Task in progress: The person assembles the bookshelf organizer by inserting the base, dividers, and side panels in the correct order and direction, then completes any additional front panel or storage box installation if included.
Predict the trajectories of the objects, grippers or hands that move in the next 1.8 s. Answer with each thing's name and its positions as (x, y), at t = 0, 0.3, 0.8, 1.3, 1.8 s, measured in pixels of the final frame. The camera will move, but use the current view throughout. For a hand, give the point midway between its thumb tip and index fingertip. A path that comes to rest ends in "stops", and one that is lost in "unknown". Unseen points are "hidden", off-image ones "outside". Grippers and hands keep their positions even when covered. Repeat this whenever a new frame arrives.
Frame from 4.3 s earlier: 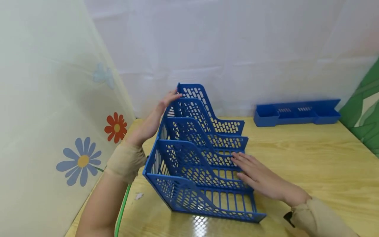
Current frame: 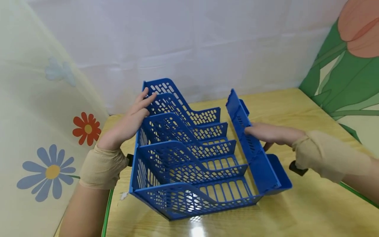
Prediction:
long blue compartment storage tray: (256, 146) (257, 145) (255, 146) (252, 150) (252, 153)
right hand: (253, 129) (254, 127) (251, 128) (248, 130) (245, 130)

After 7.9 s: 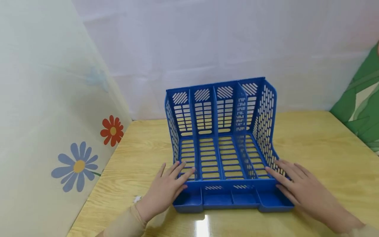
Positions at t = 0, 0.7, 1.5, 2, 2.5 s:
blue mesh file rack with dividers: (220, 135) (223, 113) stops
long blue compartment storage tray: (233, 196) (226, 161) stops
left hand: (200, 178) (201, 142) (199, 142) (201, 142) (203, 145)
right hand: (277, 177) (266, 146) stops

